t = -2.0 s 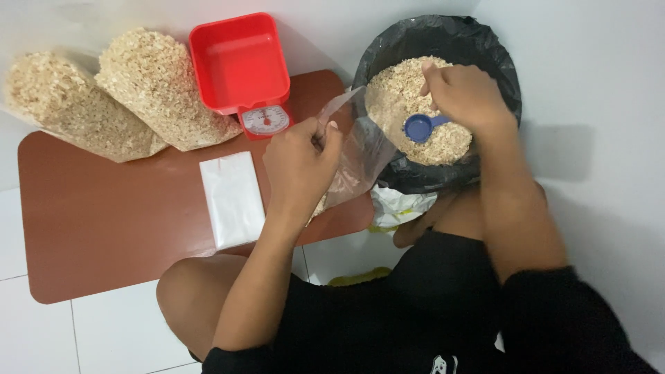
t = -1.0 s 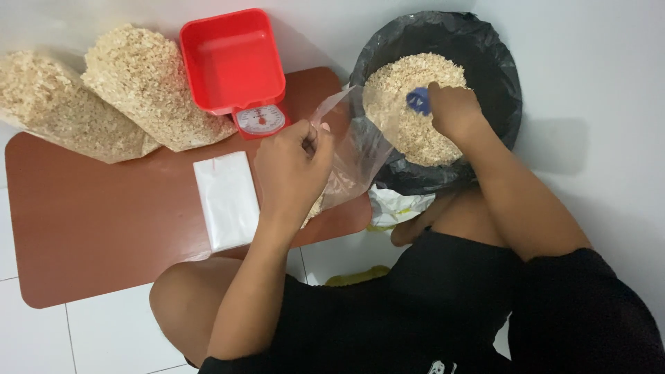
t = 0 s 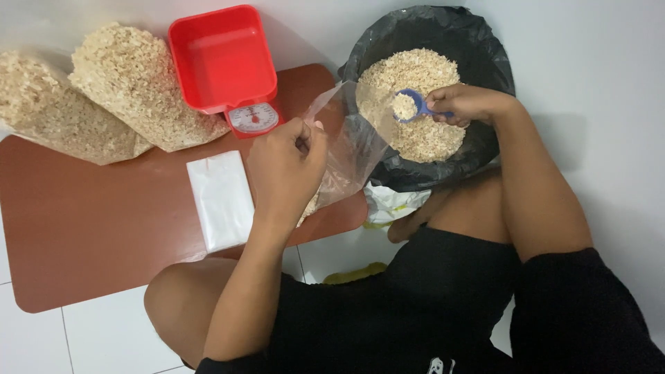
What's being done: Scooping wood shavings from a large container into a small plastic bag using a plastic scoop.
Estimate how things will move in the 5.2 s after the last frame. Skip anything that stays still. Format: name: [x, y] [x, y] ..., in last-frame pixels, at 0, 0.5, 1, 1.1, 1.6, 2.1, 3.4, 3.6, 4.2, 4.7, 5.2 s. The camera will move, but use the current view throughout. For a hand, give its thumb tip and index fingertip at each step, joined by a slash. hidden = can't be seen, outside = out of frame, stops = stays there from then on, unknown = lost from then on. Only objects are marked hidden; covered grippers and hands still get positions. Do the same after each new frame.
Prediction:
blue plastic scoop: [412, 106] [417, 88] [372, 100] [380, 86] [425, 139] [411, 126] [403, 98] [362, 111] [445, 42] [415, 105] [406, 119]
right hand: [432, 106]/[431, 113] [447, 96]/[439, 103] [401, 114]/[392, 101] [410, 102]/[406, 93] [445, 127]/[445, 130] [428, 132]/[428, 132] [433, 105]/[428, 112] [387, 125]/[384, 114] [468, 56]/[464, 62] [434, 110]/[437, 106] [429, 120]/[428, 130]

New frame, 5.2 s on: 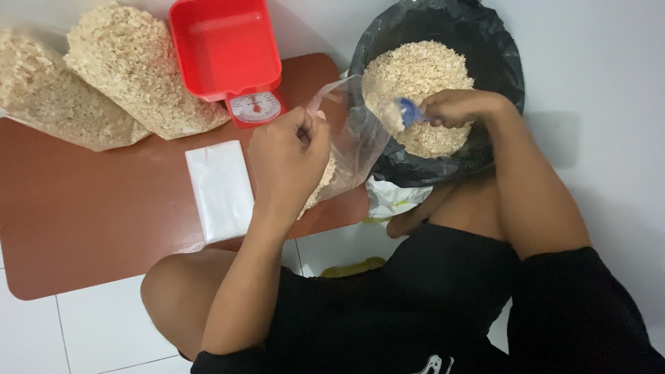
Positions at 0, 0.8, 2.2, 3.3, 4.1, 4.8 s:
blue plastic scoop: [407, 112] [437, 72] [418, 78] [421, 92] [366, 91] [401, 115]
right hand: [431, 113]/[429, 124] [466, 81]/[456, 91] [439, 90]/[441, 89] [446, 89]/[447, 104] [398, 104]/[387, 88] [422, 114]/[423, 115]

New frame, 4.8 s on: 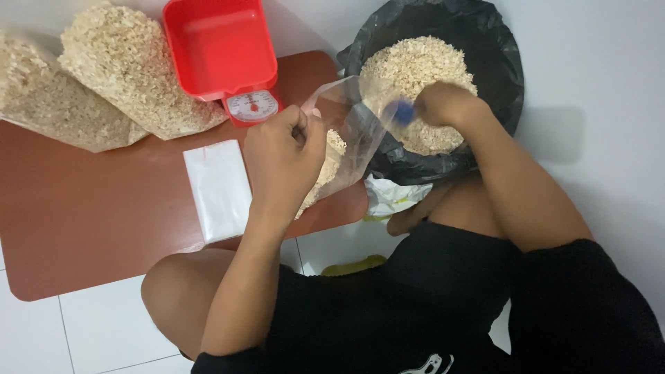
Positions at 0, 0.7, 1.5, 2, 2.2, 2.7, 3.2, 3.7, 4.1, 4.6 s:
blue plastic scoop: [402, 112] [406, 115] [432, 72] [360, 98] [346, 98] [440, 76] [424, 60] [405, 103] [410, 102] [415, 79]
right hand: [424, 111]/[424, 113] [421, 116]/[417, 116] [461, 70]/[459, 82] [394, 104]/[387, 99] [376, 110]/[368, 91] [472, 74]/[471, 90] [440, 80]/[444, 82] [428, 107]/[422, 117] [429, 99]/[438, 111] [456, 78]/[449, 90]

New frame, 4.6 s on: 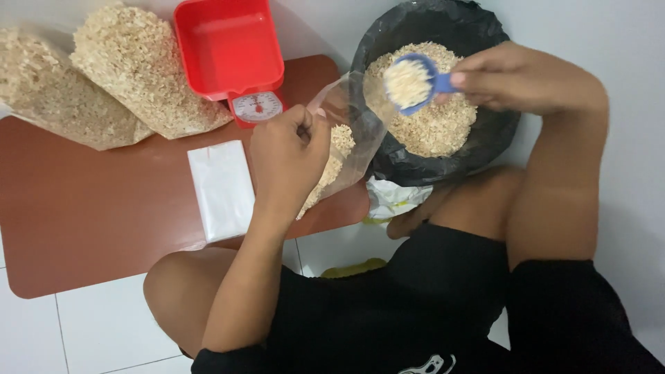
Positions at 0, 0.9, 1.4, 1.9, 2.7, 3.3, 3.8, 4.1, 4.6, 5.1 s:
blue plastic scoop: [418, 83] [456, 57] [432, 95] [416, 101] [421, 52] [420, 105] [424, 93] [424, 87] [426, 82] [412, 96]
left hand: [320, 123]/[310, 146] [314, 121]/[307, 144] [313, 119]/[309, 150] [311, 120]/[305, 142] [311, 118]/[304, 142] [311, 114]/[305, 143] [308, 117]/[304, 145] [308, 117]/[304, 145] [310, 119]/[305, 144] [324, 122]/[314, 145]
right hand: [457, 82]/[450, 94] [482, 67]/[480, 72] [448, 110]/[454, 114] [433, 111]/[441, 113] [443, 79]/[441, 78] [433, 108]/[430, 108] [441, 98]/[433, 101] [446, 87]/[444, 102] [450, 81]/[449, 96] [448, 88]/[453, 113]

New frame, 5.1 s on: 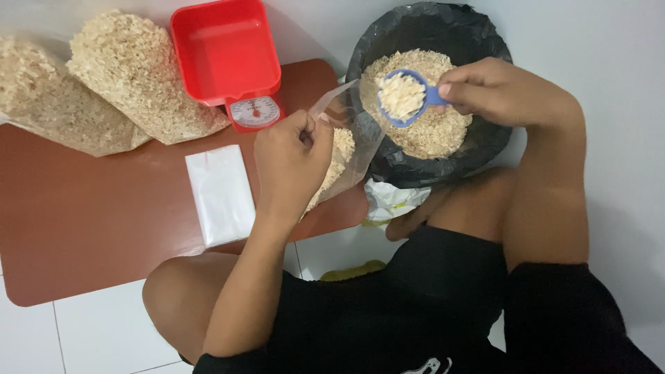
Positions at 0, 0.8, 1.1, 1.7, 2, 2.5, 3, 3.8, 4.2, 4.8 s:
blue plastic scoop: [409, 98] [405, 82] [432, 78] [409, 114] [417, 106] [427, 91] [388, 104] [458, 62] [415, 95] [412, 101]
right hand: [445, 89]/[450, 115] [443, 96]/[437, 85] [467, 91]/[458, 87] [425, 116]/[421, 118] [438, 105]/[439, 118] [455, 87]/[450, 103] [422, 96]/[426, 115] [489, 68]/[482, 76] [431, 98]/[430, 97] [432, 97]/[437, 110]

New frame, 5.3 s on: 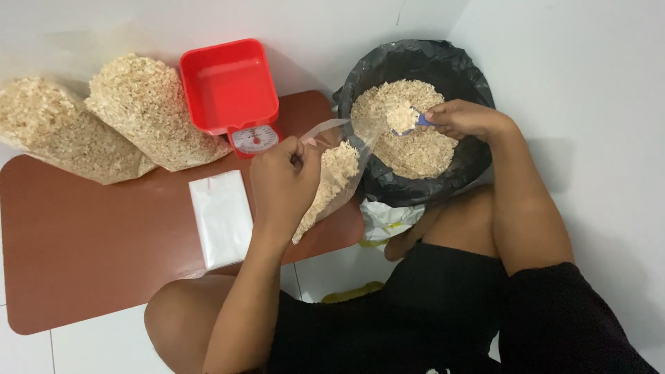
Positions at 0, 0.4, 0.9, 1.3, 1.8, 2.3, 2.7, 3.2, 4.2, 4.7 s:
blue plastic scoop: [408, 119] [409, 118] [410, 112] [404, 118] [350, 137] [433, 97] [391, 155] [397, 153] [406, 121] [418, 106]
left hand: [312, 148]/[306, 172] [312, 147]/[306, 172] [314, 149]/[307, 173] [323, 151]/[317, 172] [325, 152]/[319, 179] [318, 154]/[311, 176] [315, 156]/[309, 178] [318, 156]/[313, 179] [318, 153]/[311, 174] [318, 150]/[313, 173]
right hand: [426, 115]/[432, 130] [430, 118]/[429, 129] [434, 109]/[428, 121] [438, 113]/[430, 129] [377, 137]/[372, 135] [462, 97]/[451, 111] [410, 146]/[411, 151] [409, 151]/[407, 154] [429, 117]/[437, 127] [448, 99]/[451, 122]

